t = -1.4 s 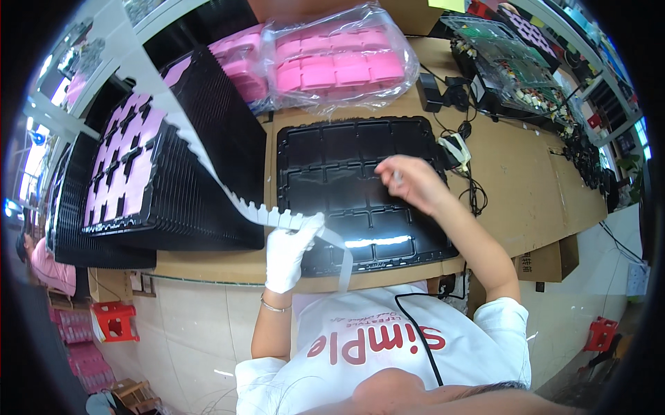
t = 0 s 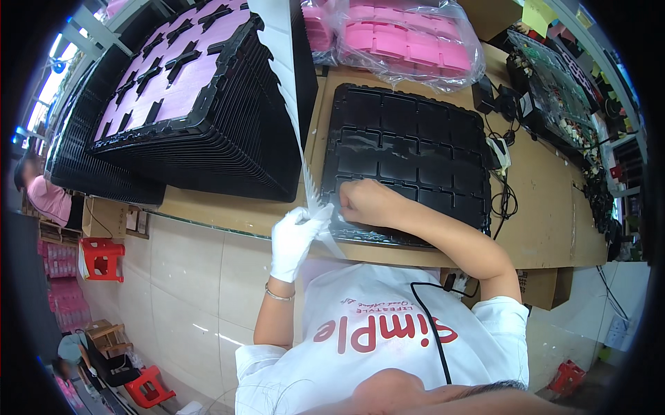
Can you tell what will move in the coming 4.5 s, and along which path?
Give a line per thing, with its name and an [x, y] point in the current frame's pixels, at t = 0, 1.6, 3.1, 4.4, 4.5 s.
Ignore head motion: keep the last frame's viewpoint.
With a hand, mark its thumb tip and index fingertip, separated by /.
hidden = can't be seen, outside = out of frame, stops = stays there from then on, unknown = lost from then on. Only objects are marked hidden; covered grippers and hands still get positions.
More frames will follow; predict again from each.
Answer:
long white sticker strip: [303, 158] [324, 134] [318, 127] [261, 156] [268, 151]
small white adhesive tab: hidden [463, 228] [464, 226] [480, 243] [473, 235]
left hand: [327, 212]/[322, 222] [408, 210]/[402, 207] [403, 217]/[396, 212] [391, 259]/[388, 251] [393, 259]/[390, 251]
right hand: [348, 210]/[349, 204] [467, 227]/[470, 226] [467, 224]/[472, 225] [488, 246]/[490, 245] [482, 239]/[484, 238]

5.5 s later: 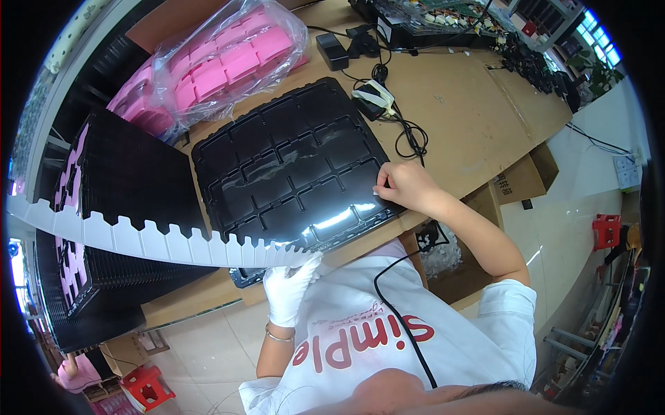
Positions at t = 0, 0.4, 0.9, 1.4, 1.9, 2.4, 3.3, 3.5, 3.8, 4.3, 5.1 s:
long white sticker strip: [152, 244] [155, 253] [150, 256] [170, 263] [168, 261] [168, 260] [168, 259] [168, 256] [169, 312] [151, 234] [117, 180]
small white adhesive tab: [376, 191] [379, 204] [377, 193] [380, 196] [380, 196] [381, 196] [378, 199] [379, 203] [485, 212] hidden hidden
left hand: [317, 258]/[310, 254] [315, 259]/[309, 254] [313, 263]/[305, 256] [313, 265]/[310, 259] [312, 266]/[307, 259] [311, 266]/[308, 258] [312, 265]/[304, 260] [313, 266]/[304, 261] [312, 293]/[307, 289] [319, 289]/[315, 287] [204, 263]/[219, 270]
right hand: [377, 190]/[385, 185] [381, 202]/[383, 198] [379, 192]/[383, 188] [380, 194]/[387, 188] [382, 193]/[388, 189] [387, 194]/[389, 189] [383, 201]/[387, 195] [387, 208]/[389, 203] [483, 212]/[484, 211] [506, 184]/[505, 184] [253, 74]/[254, 68]

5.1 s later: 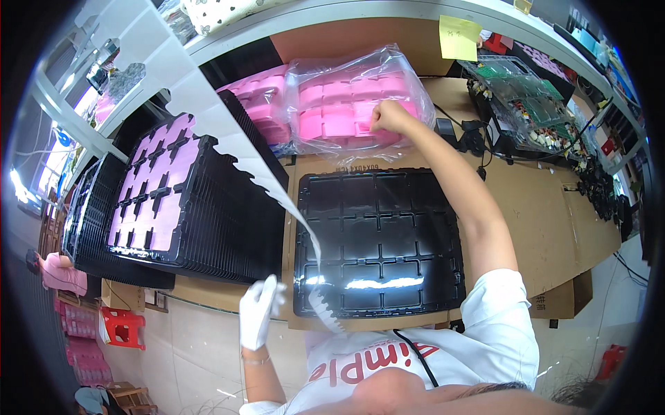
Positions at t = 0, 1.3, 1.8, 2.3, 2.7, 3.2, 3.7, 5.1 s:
long white sticker strip: [255, 166] [255, 166] [255, 166] [255, 166] [255, 166] [237, 228] [255, 208] [255, 208]
black plastic tray: [378, 241] [378, 241] [378, 241] [378, 241] [378, 241] [378, 241] [378, 241] [379, 204]
pink slotted foam sheet: [351, 112] [366, 149] [376, 211] [379, 236] [379, 237] [381, 239] [378, 233] [371, 187]
left hand: [275, 277]/[283, 288] [303, 171]/[310, 174] [317, 252]/[306, 242] [318, 277]/[300, 258] [321, 284]/[300, 259] [283, 306]/[307, 312] [339, 210]/[326, 193] [261, 264]/[240, 229]
right hand: [377, 130]/[379, 126] [454, 144]/[415, 138] [442, 251]/[450, 229] [444, 281]/[458, 255] [445, 284]/[458, 255] [452, 275]/[460, 262] [422, 204]/[427, 185] [464, 285]/[486, 258]

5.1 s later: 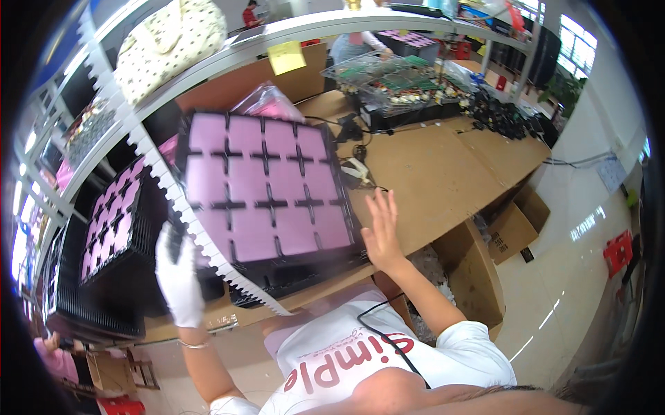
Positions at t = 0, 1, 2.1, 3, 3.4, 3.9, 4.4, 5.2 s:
long white sticker strip: [171, 192] [171, 192] [216, 229] [198, 223] [189, 227] [196, 224] [194, 225] [199, 222]
black plastic tray: [265, 189] [117, 215] stops
pink slotted foam sheet: [265, 187] [116, 214] stops
left hand: [186, 241]/[171, 223] [147, 233]/[141, 211] [169, 282]/[202, 252] [247, 261]/[249, 264] [243, 259]/[243, 261] [247, 260]/[248, 265] [247, 259]/[248, 265] [258, 248]/[259, 250]
right hand: [364, 227]/[372, 198] [352, 220]/[346, 203] [269, 300]/[268, 298] [265, 274]/[264, 269] [241, 206]/[242, 204] [244, 207]/[247, 204] [243, 214]/[246, 212] [274, 257]/[275, 254]

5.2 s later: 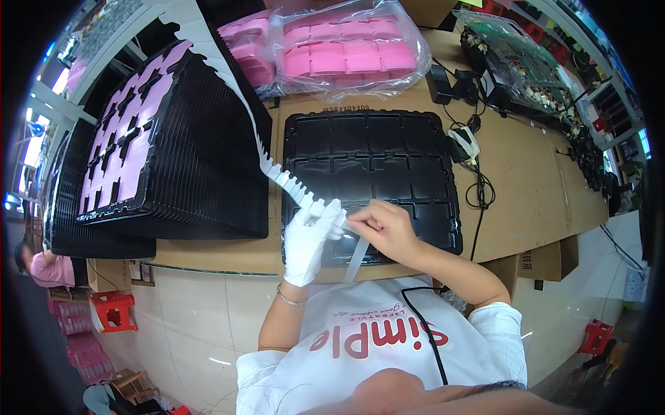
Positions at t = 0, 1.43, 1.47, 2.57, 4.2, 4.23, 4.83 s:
long white sticker strip: [267, 164] [236, 140] [236, 140] [258, 189] [263, 196] [263, 196] [285, 188]
left hand: [335, 206]/[334, 206] [328, 212]/[328, 210] [328, 213]/[328, 209] [314, 233]/[316, 231] [291, 250]/[289, 241] [291, 250]/[289, 241] [349, 239]/[350, 232]
right hand: [353, 225]/[356, 221] [419, 127]/[425, 126] [419, 127]/[425, 126] [331, 246]/[333, 241] [319, 252]/[323, 246] [318, 250]/[322, 246] [365, 250]/[367, 247]

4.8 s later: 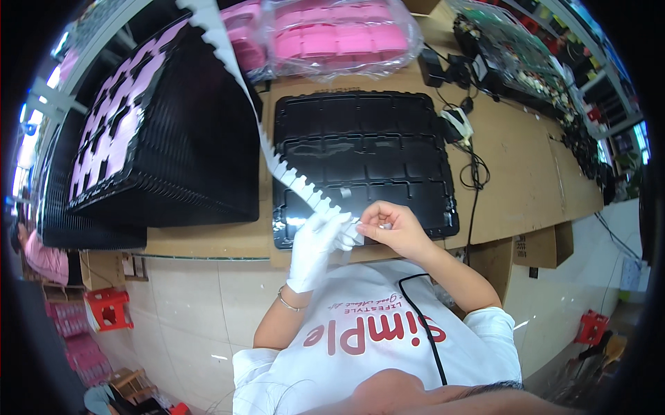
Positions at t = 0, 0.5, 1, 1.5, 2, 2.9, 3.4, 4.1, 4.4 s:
long white sticker strip: [275, 166] [336, 134] [344, 120] [342, 119] [353, 119] [305, 150] [205, 28] stops
small white adhesive tab: [356, 223] [425, 216] [430, 216] [429, 216] [462, 242] hidden hidden hidden hidden
left hand: [342, 217]/[343, 211] [365, 212]/[353, 193] [365, 218]/[357, 202] [365, 217]/[354, 199] [354, 230]/[349, 217] [340, 269]/[338, 259] [279, 220]/[273, 221] [346, 75]/[338, 83] [333, 47]/[348, 60]
right hand: [359, 229]/[360, 226] [432, 218]/[433, 215] [433, 212]/[439, 208] [431, 213]/[437, 209] [467, 241]/[469, 240] [373, 187]/[375, 181] [501, 207]/[506, 203] [350, 50]/[356, 48] [347, 17]/[352, 18]

